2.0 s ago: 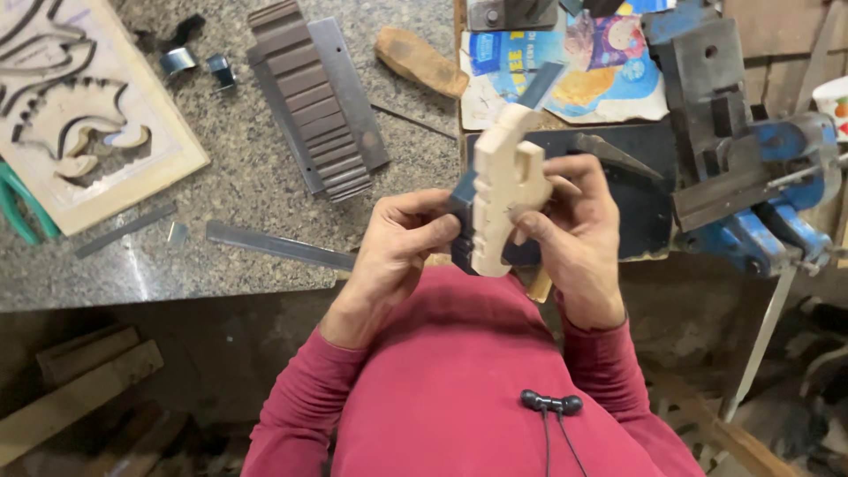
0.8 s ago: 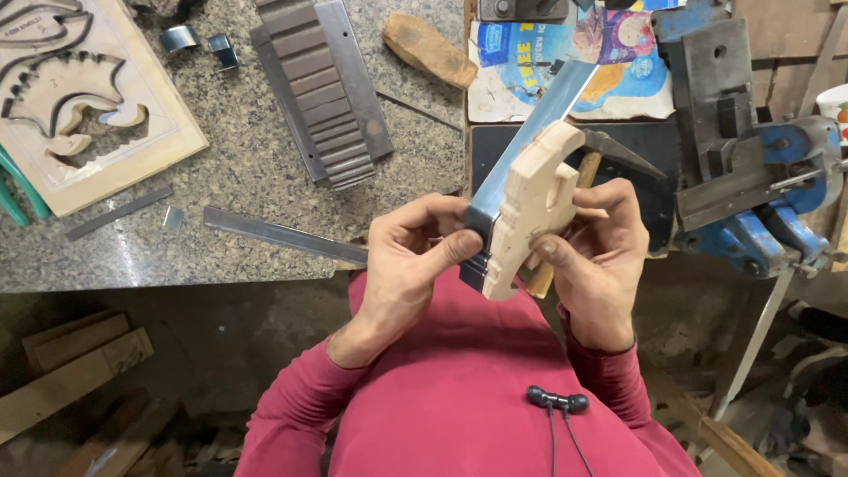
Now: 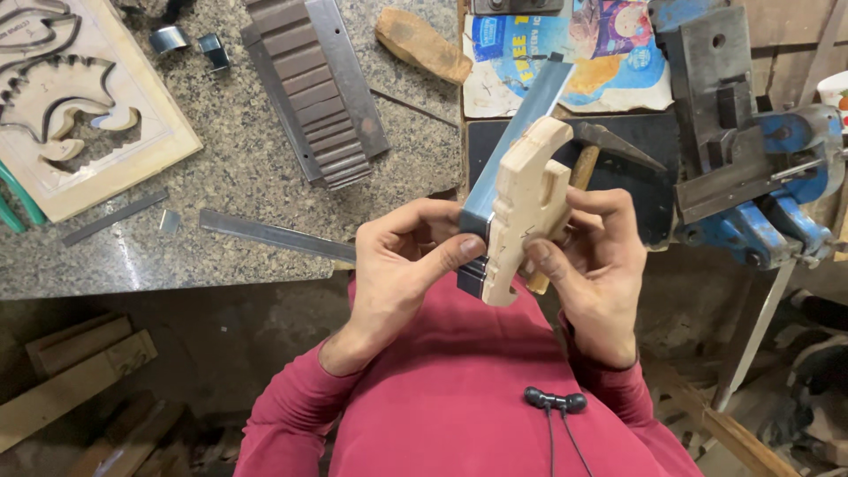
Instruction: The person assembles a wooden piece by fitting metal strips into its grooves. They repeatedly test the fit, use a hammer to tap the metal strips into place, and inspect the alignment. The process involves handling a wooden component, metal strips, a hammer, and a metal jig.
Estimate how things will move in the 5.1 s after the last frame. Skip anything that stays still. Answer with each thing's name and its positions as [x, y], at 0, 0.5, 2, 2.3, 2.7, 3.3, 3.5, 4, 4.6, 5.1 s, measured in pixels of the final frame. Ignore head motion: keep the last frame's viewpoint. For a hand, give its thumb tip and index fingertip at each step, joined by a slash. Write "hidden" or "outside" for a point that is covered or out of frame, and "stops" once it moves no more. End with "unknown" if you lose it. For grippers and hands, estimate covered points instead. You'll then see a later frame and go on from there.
carved light wooden piece: [527, 209] [543, 193] [548, 275] [545, 279] [536, 272] [520, 169] [510, 155] stops
bent blue steel strip: [480, 209] [496, 213] [629, 356] [628, 361] [619, 353] [582, 212] [604, 170] [762, 61] [781, 56] [738, 77]
long steel lever of the blue bender: [755, 331] [755, 331] [755, 331] [755, 331] [755, 331] [755, 331] [755, 331] [713, 314] [681, 342] [667, 335]
left hand: [472, 243]/[472, 214] [485, 250]/[484, 225] [557, 355]/[620, 334] [559, 357]/[622, 340] [573, 328]/[602, 324] [505, 200]/[540, 178] [541, 171]/[563, 149] [724, 85]/[735, 66] [745, 85]/[749, 67] [709, 89]/[717, 75]
right hand: [534, 244]/[570, 199] [502, 266]/[574, 178] [604, 346]/[518, 245] [601, 352]/[514, 261] [594, 347]/[509, 266] [502, 191]/[552, 161] [543, 215]/[581, 191] [687, 345]/[716, 356] [711, 415]/[720, 420] [702, 407]/[706, 399]

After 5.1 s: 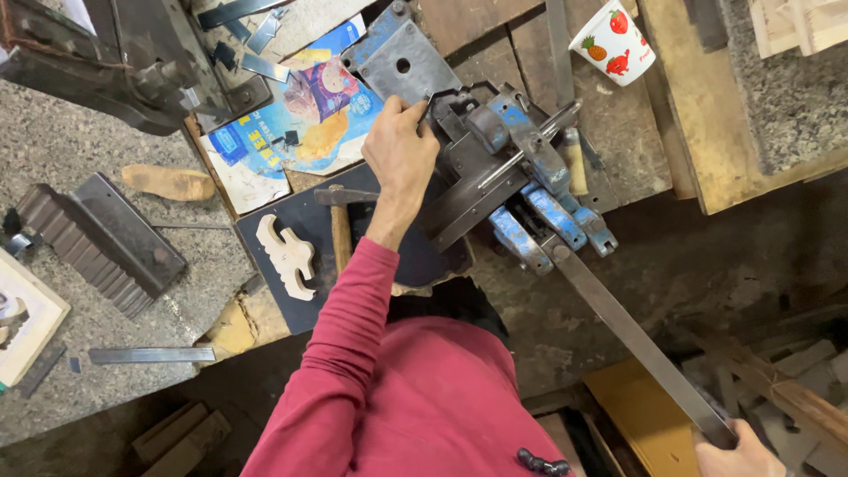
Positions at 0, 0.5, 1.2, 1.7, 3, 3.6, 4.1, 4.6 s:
carved light wooden piece: [288, 256] [288, 256] [288, 256] [288, 256] [288, 256] [302, 255] [313, 254] [116, 339]
bent blue steel strip: [450, 91] [450, 100] [455, 104] [442, 101] [166, 346] [136, 373] [128, 315] [68, 333]
long steel lever of the blue bender: [640, 342] [613, 325] [620, 325] [643, 341] [564, 369] stops
left hand: [423, 121]/[423, 104] [417, 120]/[423, 109] [414, 118]/[423, 105] [416, 122]/[426, 109] [186, 379]/[175, 365] [135, 395]/[136, 360] [129, 347]/[137, 316] [72, 369]/[91, 330]
right hand: [700, 433]/[715, 418] [650, 386]/[672, 387] [659, 393]/[673, 386] [663, 400]/[678, 395] [216, 407]/[190, 388] [117, 362]/[77, 365] [301, 277]/[320, 246] [97, 384]/[84, 332]

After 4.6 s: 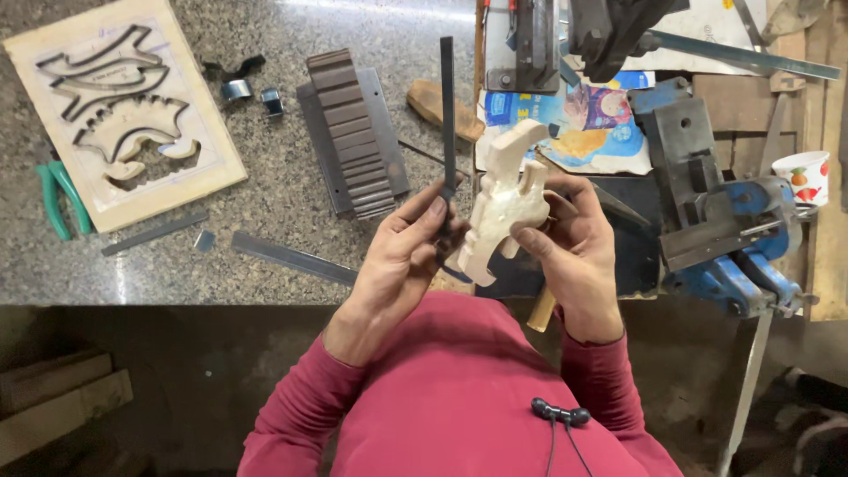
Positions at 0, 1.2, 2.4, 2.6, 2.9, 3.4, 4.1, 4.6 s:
carved light wooden piece: [506, 203] [524, 213] [500, 206] stops
bent blue steel strip: [449, 172] [479, 183] [386, 195] [375, 192] [378, 188] [290, 228] [392, 259] [402, 241]
wooden-handled hammer: [546, 302] [546, 302] [546, 302] [546, 302] [546, 302] [546, 302] [546, 302] [578, 234]
ridged metal jig block: [351, 136] [351, 136] [351, 136] [351, 136] [351, 136] [348, 143] [373, 226] [373, 226]
left hand: [434, 208]/[449, 183] [458, 215]/[469, 189] [396, 228]/[394, 216] [389, 224]/[387, 212] [392, 218]/[394, 216] [311, 254]/[317, 249] [394, 295]/[398, 287] [414, 271]/[418, 268]
right hand: [515, 232]/[541, 181] [521, 241]/[549, 210] [522, 226]/[537, 204] [538, 245]/[558, 223] [532, 262]/[563, 238] [354, 185]/[368, 127] [448, 250]/[463, 213] [568, 280]/[587, 250]

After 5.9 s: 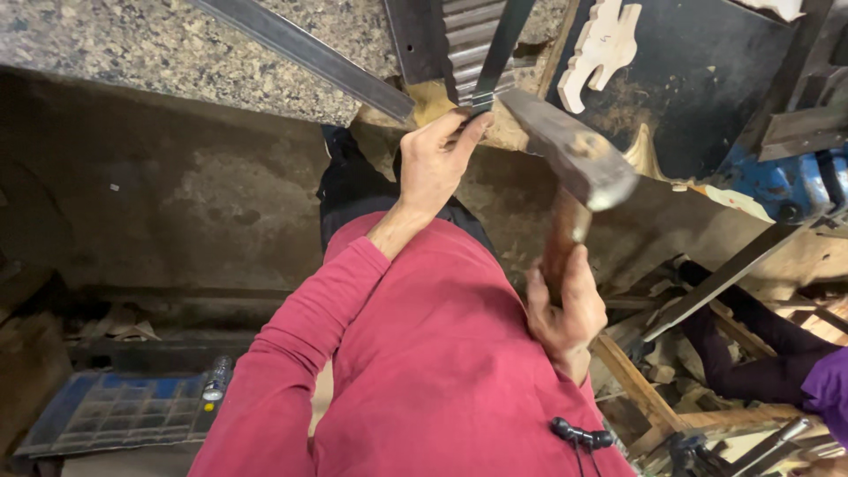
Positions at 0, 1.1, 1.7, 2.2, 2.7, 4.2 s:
wooden-handled hammer: [572, 199] [567, 208] [544, 195] [570, 222] [593, 246] [537, 189]
right hand: [537, 269]/[580, 248] [536, 280]/[576, 259] [521, 280]/[554, 253] [536, 284]/[573, 266] [541, 278]/[571, 258] [520, 268]/[550, 237]

